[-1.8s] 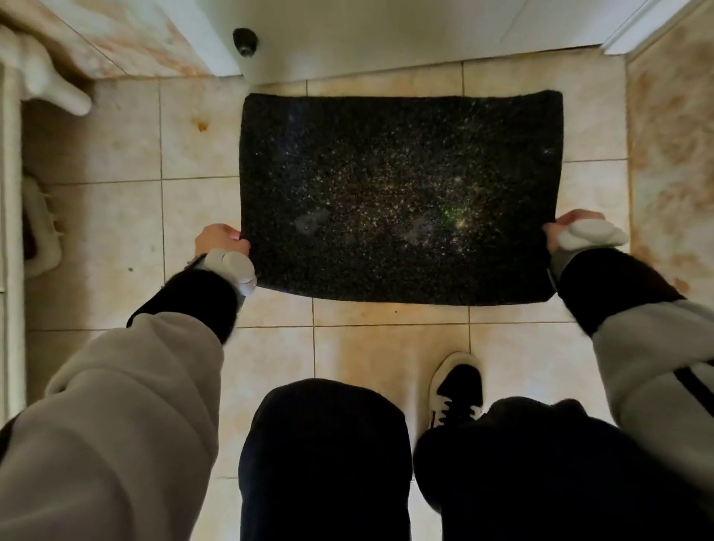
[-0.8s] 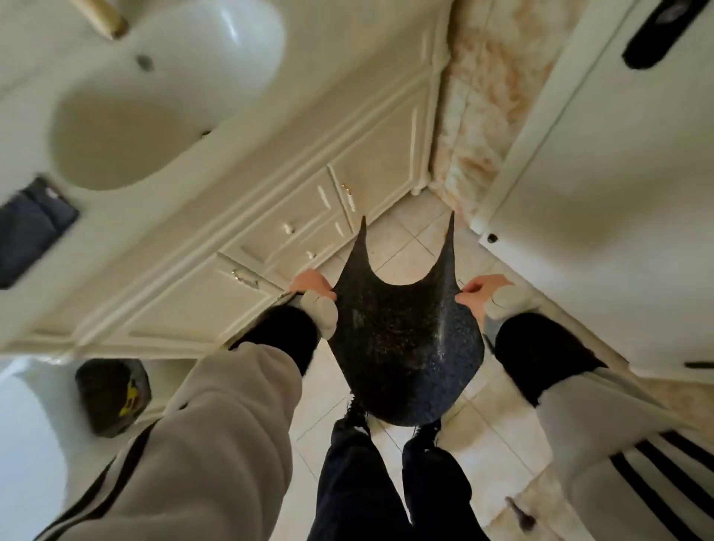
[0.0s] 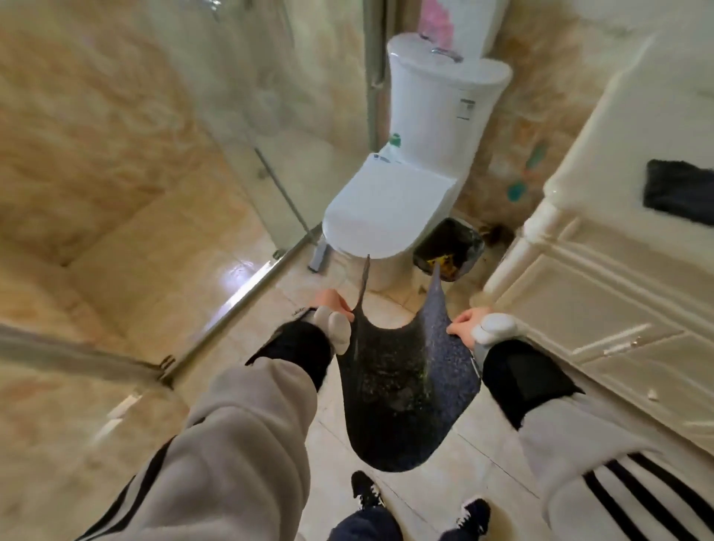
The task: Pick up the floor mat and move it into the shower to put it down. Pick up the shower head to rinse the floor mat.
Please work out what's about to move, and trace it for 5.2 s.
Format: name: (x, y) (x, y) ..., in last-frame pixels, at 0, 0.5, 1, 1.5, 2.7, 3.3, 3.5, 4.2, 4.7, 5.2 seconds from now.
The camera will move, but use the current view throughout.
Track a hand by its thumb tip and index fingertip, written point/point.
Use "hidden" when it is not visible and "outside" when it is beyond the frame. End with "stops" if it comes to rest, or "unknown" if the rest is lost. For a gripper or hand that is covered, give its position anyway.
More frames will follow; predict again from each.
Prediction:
black floor mat: (399, 385) (213, 305) (100, 214) (77, 139) (184, 113) (205, 154) (206, 156) (209, 124) stops
left hand: (353, 319)/(345, 313) (119, 270)/(124, 276) (7, 206)/(15, 213) outside/(7, 118) (148, 77)/(152, 81) (187, 133)/(189, 137) (181, 144)/(183, 148) (149, 70)/(156, 74) outside outside
right hand: (444, 329)/(448, 334) (220, 237)/(231, 239) (114, 156)/(121, 158) (103, 92)/(98, 86) (206, 100)/(212, 105) (220, 164)/(220, 163) (212, 161)/(214, 163) (180, 74)/(183, 77) outside outside

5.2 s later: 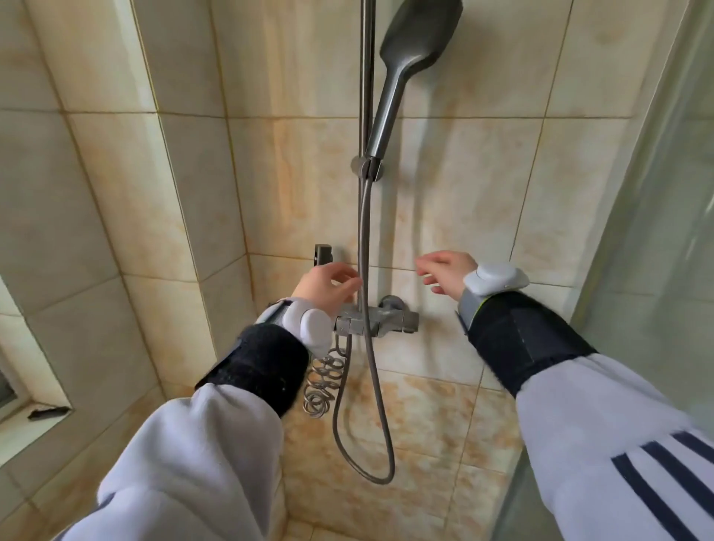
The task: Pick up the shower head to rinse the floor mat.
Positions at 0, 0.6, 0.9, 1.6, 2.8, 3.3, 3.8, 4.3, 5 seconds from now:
gray handheld shower head: (407, 56) (397, 70) (399, 65) (381, 130) (301, 358) (264, 397) (205, 499) outside outside
left hand: (358, 278)/(359, 276) (367, 220)/(370, 218) (365, 214)/(369, 215) (385, 286)/(381, 286) (323, 395)/(321, 392) (286, 429)/(283, 431) (245, 505)/(242, 507) outside outside
right hand: (417, 261)/(415, 263) (370, 137)/(376, 145) (372, 130)/(375, 138) (377, 209)/(374, 202) (403, 306)/(402, 321) (404, 311)/(402, 321) (356, 404)/(351, 414) outside outside

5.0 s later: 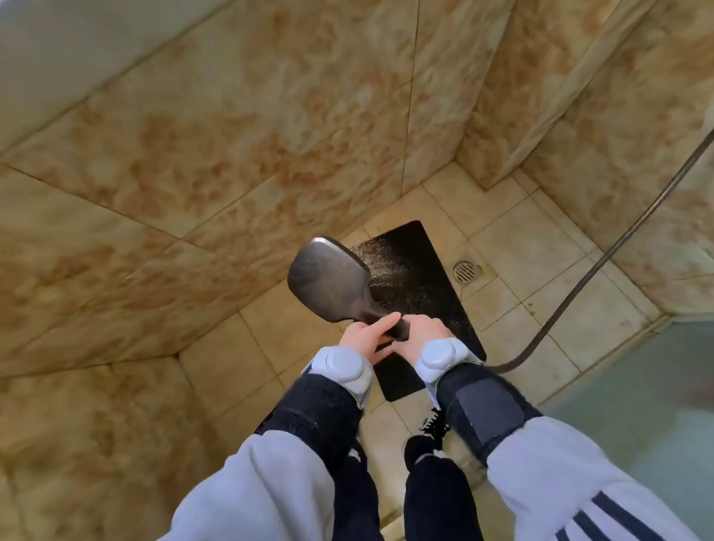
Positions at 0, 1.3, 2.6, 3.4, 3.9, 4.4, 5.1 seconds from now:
gray handheld shower head: (348, 296) (350, 363) (396, 365) (387, 399) (422, 395) (442, 385) (528, 333)
left hand: (395, 319)/(391, 325) (380, 376)/(384, 387) (400, 387)/(398, 390) (349, 390)/(340, 383) (387, 394)/(377, 379) (405, 386)/(398, 369) (388, 391)/(395, 388)
right hand: (391, 338)/(397, 335) (390, 407)/(392, 409) (438, 411)/(440, 409) (436, 433)/(437, 427) (469, 427)/(470, 422) (488, 427)/(489, 425) (511, 388)/(524, 394)

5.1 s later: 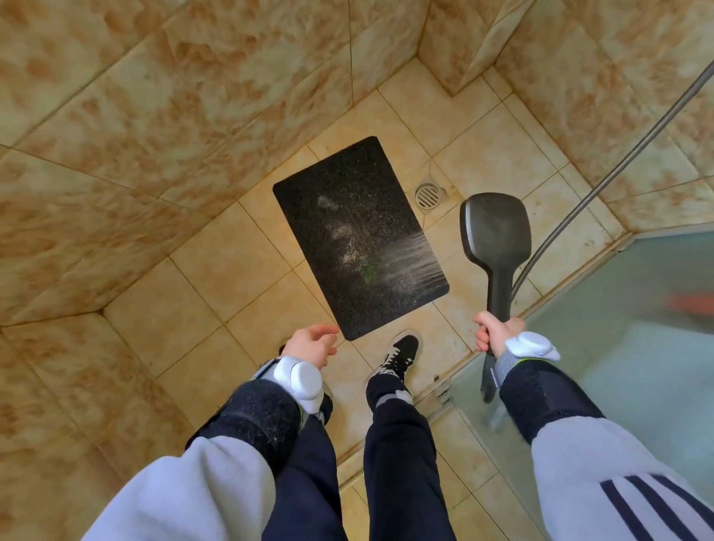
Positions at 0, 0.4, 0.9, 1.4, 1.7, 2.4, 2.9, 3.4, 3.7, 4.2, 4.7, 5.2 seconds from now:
gray handheld shower head: (498, 254) (480, 251) (445, 229) (436, 186) (434, 163) (389, 122) (338, 111) (293, 100) (277, 81) (346, 47) (404, 97) (448, 183)
left hand: (328, 334)/(338, 329) (322, 338)/(337, 335) (300, 337)/(319, 336) (278, 328)/(298, 325) (268, 323)/(288, 321) (245, 310)/(266, 307) (230, 310)/(252, 307) (214, 307)/(236, 302) (207, 298)/(229, 294) (224, 285)/(247, 281) (246, 282)/(268, 279) (274, 302)/(296, 300)
right hand: (474, 319)/(489, 325) (458, 319)/(471, 326) (427, 299)/(442, 303) (411, 262)/(427, 269) (411, 241)/(421, 248) (374, 209)/(389, 211) (345, 202)/(359, 202) (313, 192)/(323, 196) (303, 174)/(312, 176) (356, 142)/(367, 153) (405, 183)/(412, 196) (444, 260)/(452, 270)

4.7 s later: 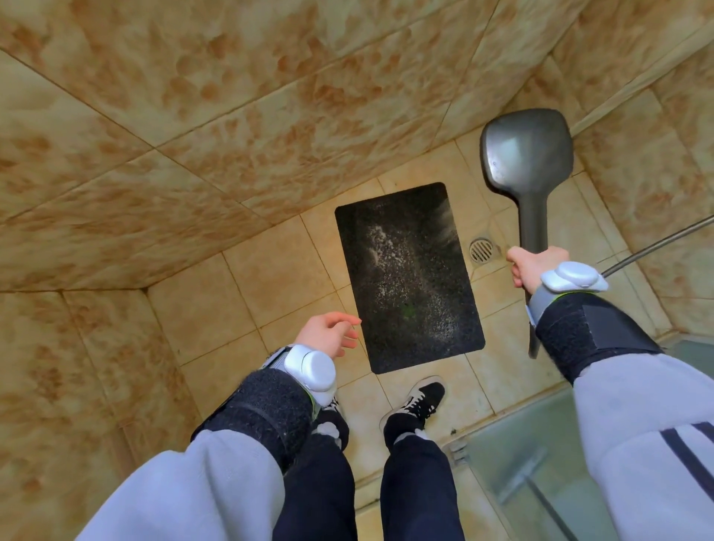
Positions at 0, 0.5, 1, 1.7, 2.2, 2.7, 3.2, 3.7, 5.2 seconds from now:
gray handheld shower head: (530, 183) (548, 267) (546, 249) (501, 248) (478, 234) (499, 227) (492, 225) (501, 225) (494, 327)
left hand: (341, 319)/(360, 321) (362, 345)/(380, 346) (365, 355)/(383, 358) (337, 357)/(357, 358) (324, 353)/(344, 353) (321, 352)/(341, 352) (324, 352)/(344, 352) (327, 354)/(346, 354) (359, 364)/(377, 369)
right hand: (508, 259)/(514, 273) (525, 337)/(536, 351) (517, 321)/(527, 336) (474, 316)/(484, 331) (458, 303)/(476, 308) (461, 295)/(474, 307) (454, 296)/(473, 306) (457, 293)/(470, 310) (461, 381)/(466, 395)

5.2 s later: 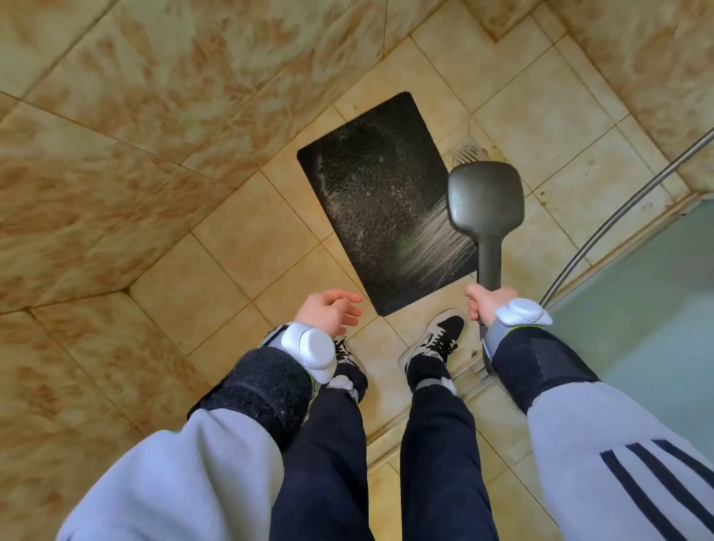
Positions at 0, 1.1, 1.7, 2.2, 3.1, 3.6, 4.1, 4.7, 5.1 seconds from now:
gray handheld shower head: (488, 223) (558, 232) (617, 153) (597, 44) (393, 37) (474, 151) (646, 22) outside hidden
left hand: (340, 299)/(362, 300) (365, 299)/(386, 301) (340, 288)/(364, 288) (312, 279)/(337, 276) (235, 291)/(261, 282) (285, 288)/(311, 282) (342, 267)/(370, 262) (557, 85)/(553, 95) unknown
right hand: (463, 292)/(471, 305) (509, 294)/(521, 303) (532, 222)/(549, 234) (517, 154)/(535, 168) (393, 158)/(409, 158) (477, 240)/(490, 243) (562, 161)/(589, 170) (607, 146)/(651, 150) outside

